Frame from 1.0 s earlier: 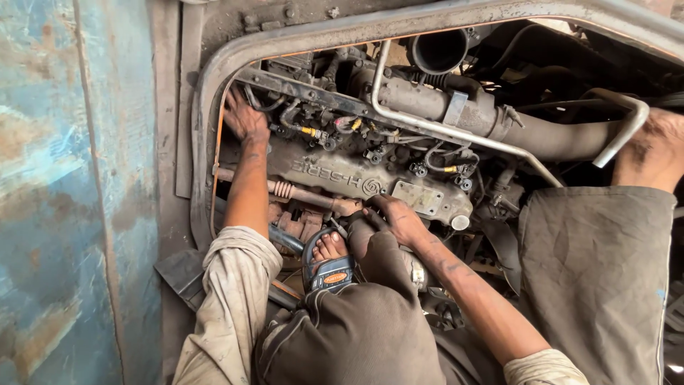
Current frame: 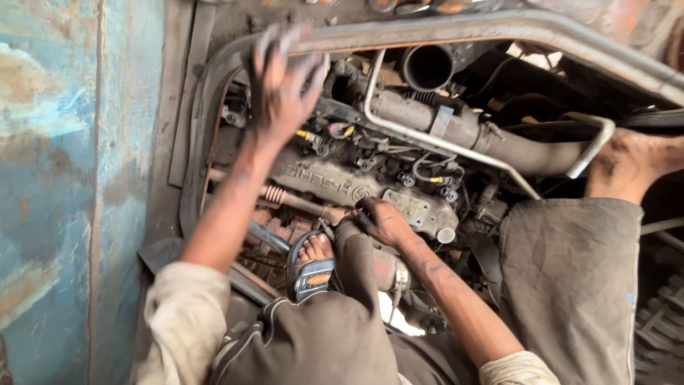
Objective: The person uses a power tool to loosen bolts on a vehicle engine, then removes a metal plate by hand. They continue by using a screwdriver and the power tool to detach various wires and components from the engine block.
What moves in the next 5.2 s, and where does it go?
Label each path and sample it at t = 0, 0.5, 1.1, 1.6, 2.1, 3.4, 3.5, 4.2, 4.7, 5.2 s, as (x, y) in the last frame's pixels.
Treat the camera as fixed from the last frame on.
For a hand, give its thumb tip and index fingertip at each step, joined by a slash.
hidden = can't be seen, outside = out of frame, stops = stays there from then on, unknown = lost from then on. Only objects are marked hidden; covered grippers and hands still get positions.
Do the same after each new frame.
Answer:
left hand: (320, 68)/(312, 58) outside (246, 65)/(239, 57) (254, 136)/(249, 125) (293, 156)/(289, 149) (303, 153)/(297, 154) (303, 153)/(296, 153) (280, 176)/(275, 172) (289, 174)/(295, 169) (299, 143)/(300, 149)
right hand: (355, 213)/(362, 210) (356, 212)/(364, 209) (353, 215)/(359, 210) (357, 210)/(361, 207) (357, 208)/(364, 207) (359, 209)/(366, 207) (360, 210)/(367, 207) (332, 177)/(337, 139) (323, 165)/(339, 144) (324, 163)/(342, 140)

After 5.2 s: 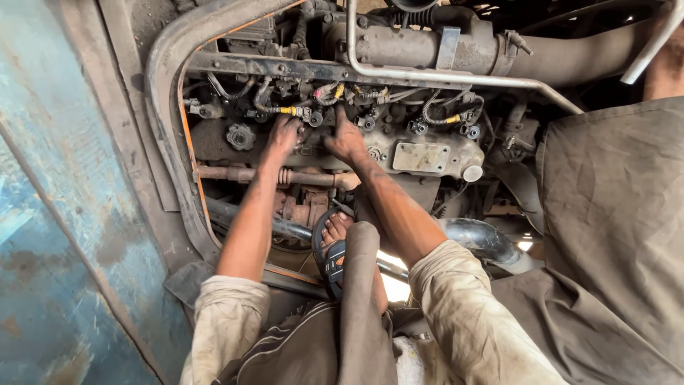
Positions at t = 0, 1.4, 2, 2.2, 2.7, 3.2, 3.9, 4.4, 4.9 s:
left hand: (296, 120)/(298, 124) (304, 126)/(288, 135) (300, 130)/(289, 129) (300, 131)/(293, 133) (302, 129)/(304, 119) (287, 109)/(303, 115) (294, 129)/(299, 114) (300, 127)/(301, 132) (297, 121)/(297, 124)
right hand: (328, 138)/(342, 104) (332, 135)/(334, 137) (328, 138)/(345, 106) (327, 136)/(338, 110) (327, 134)/(336, 111) (327, 136)/(341, 109) (325, 143)/(336, 115) (322, 137)/(339, 109) (322, 133)/(342, 105)

